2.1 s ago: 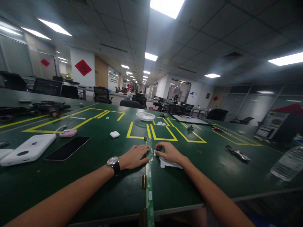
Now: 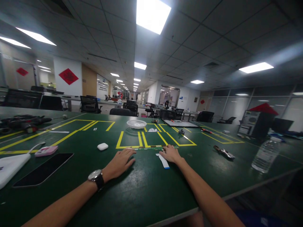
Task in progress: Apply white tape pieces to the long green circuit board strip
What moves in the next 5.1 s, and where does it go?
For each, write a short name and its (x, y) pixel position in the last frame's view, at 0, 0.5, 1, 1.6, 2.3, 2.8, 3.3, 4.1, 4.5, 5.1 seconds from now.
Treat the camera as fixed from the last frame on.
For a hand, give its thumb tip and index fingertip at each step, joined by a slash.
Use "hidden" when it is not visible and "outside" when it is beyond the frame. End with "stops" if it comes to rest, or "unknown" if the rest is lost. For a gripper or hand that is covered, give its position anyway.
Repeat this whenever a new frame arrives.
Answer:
long green circuit board strip: (148, 148) (148, 149) (148, 149) (145, 148) (134, 176) (134, 181) (134, 182) (135, 174) (147, 147) (149, 148)
white ribbon cable with blue tip: (164, 161) (164, 161) (162, 167) (161, 171) (162, 172) (160, 174) (157, 173) (163, 160) stops
left hand: (135, 159)/(137, 154) (135, 161)/(137, 155) (136, 161)/(138, 155) (135, 161)/(138, 155) (139, 167)/(145, 160) (141, 167)/(145, 161) (141, 167)/(145, 161) (138, 159)/(143, 153) (135, 161)/(140, 156) (136, 162)/(139, 154)
right hand: (160, 151)/(163, 149) (159, 153)/(163, 147) (157, 160)/(155, 159) (153, 151)/(156, 148) (153, 167)/(147, 158) (151, 165)/(151, 162) (148, 163)/(149, 162) (148, 159)/(143, 161) (161, 148)/(161, 150) (158, 153)/(161, 147)

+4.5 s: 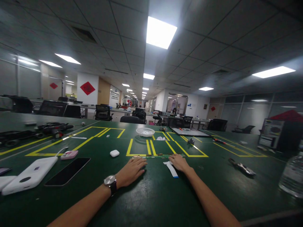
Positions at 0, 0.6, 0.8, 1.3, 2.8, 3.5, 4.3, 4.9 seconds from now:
long green circuit board strip: (156, 156) (158, 157) (158, 157) (158, 157) (148, 180) (147, 194) stops
white ribbon cable with blue tip: (172, 169) (172, 169) (172, 169) (175, 176) hidden (175, 181) (165, 184) (164, 184)
left hand: (145, 170)/(149, 164) (146, 171)/(149, 163) (145, 170)/(149, 161) (145, 170)/(148, 164) (149, 172)/(152, 165) (150, 176)/(151, 168) stops
right hand: (170, 158)/(170, 160) (167, 163)/(169, 157) (169, 159)/(170, 156) (170, 167)/(168, 169) (153, 177)/(148, 167) (166, 172)/(162, 169) (156, 174)/(155, 172) (155, 174)/(156, 174)

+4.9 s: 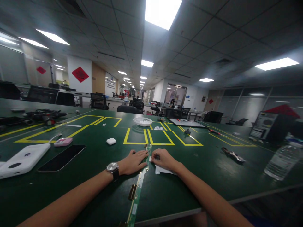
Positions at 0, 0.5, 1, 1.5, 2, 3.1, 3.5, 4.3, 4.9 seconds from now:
long green circuit board strip: (142, 178) (140, 166) (154, 144) (153, 144) (153, 144) (147, 171) (147, 174) (146, 179) (146, 174)
white ribbon cable with blue tip: (161, 170) (172, 160) (172, 160) (172, 160) (174, 165) (170, 169) (173, 168) (164, 169) (165, 167)
left hand: (148, 164)/(150, 156) (140, 149)/(142, 144) (141, 154)/(143, 149) (142, 155)/(144, 149) (142, 156)/(145, 150) (144, 160)/(148, 155) (148, 164)/(151, 156) (148, 165)/(153, 158) (147, 165)/(154, 157)
right hand: (152, 161)/(153, 161) (157, 153)/(153, 154) (167, 150)/(170, 145) (168, 147)/(171, 144) (165, 155)/(165, 158) (155, 163)/(150, 160) (165, 163)/(161, 160) (156, 160)/(155, 156) (155, 159)/(155, 158)

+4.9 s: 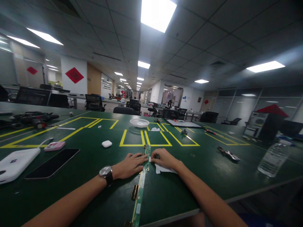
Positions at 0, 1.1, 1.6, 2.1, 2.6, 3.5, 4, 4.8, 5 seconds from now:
long green circuit board strip: (143, 177) (151, 150) (151, 149) (142, 159) (142, 169) (143, 176) (143, 176) (144, 172) (142, 168)
white ribbon cable with blue tip: (162, 169) (172, 162) (172, 162) (172, 162) (173, 162) (166, 168) (161, 167) (165, 164) (165, 164)
left hand: (144, 167)/(151, 159) (139, 160)/(142, 154) (139, 159)/(142, 154) (140, 159)/(143, 154) (141, 165)/(149, 161) (145, 167)/(149, 157) (145, 167)/(149, 158) (144, 164)/(148, 156) (142, 163)/(147, 158)
right hand: (152, 160)/(152, 160) (166, 154)/(168, 147) (167, 149)/(169, 147) (155, 155)/(154, 152) (166, 155)/(164, 152) (156, 158)/(156, 157) (153, 157)/(154, 157) (151, 156)/(146, 154) (154, 155)/(150, 152)

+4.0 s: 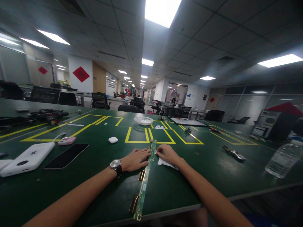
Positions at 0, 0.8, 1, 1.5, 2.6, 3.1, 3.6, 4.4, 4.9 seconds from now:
long green circuit board strip: (147, 171) (148, 168) (146, 163) (149, 158) (156, 143) (156, 143) (162, 143) (143, 170) (142, 174)
white ribbon cable with blue tip: (165, 163) (169, 160) (169, 160) (169, 160) (169, 160) (171, 157) (164, 165) (164, 166) (164, 167)
left hand: (149, 163)/(153, 154) (148, 160)/(153, 152) (146, 159)/(151, 154) (147, 157)/(150, 153) (144, 158)/(148, 152) (145, 159)/(148, 153) (144, 157)/(148, 152) (144, 155)/(147, 150) (146, 161)/(147, 154)
right hand: (157, 154)/(158, 154) (155, 152)/(150, 151) (158, 152)/(154, 148) (162, 149)/(159, 146) (169, 143)/(172, 141) (168, 151)/(166, 152) (165, 146)/(163, 145) (150, 166)/(144, 160) (157, 159)/(153, 157)

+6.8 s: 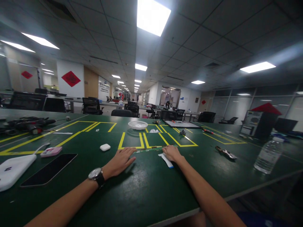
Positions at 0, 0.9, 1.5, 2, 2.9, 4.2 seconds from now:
long green circuit board strip: (148, 149) (152, 147) (152, 147) (152, 147) (145, 159) hidden
white ribbon cable with blue tip: (167, 161) (167, 161) (171, 160) (173, 165) (172, 167) (164, 172)
left hand: (135, 158)/(138, 151) (137, 164)/(139, 157) (137, 164)/(140, 156) (136, 164)/(139, 158) (138, 160)/(141, 154) unknown
right hand: (162, 149)/(163, 152) (166, 151)/(170, 146) (168, 152)/(169, 152) (167, 158)/(166, 159) (155, 154)/(154, 152) (155, 164)/(152, 159)

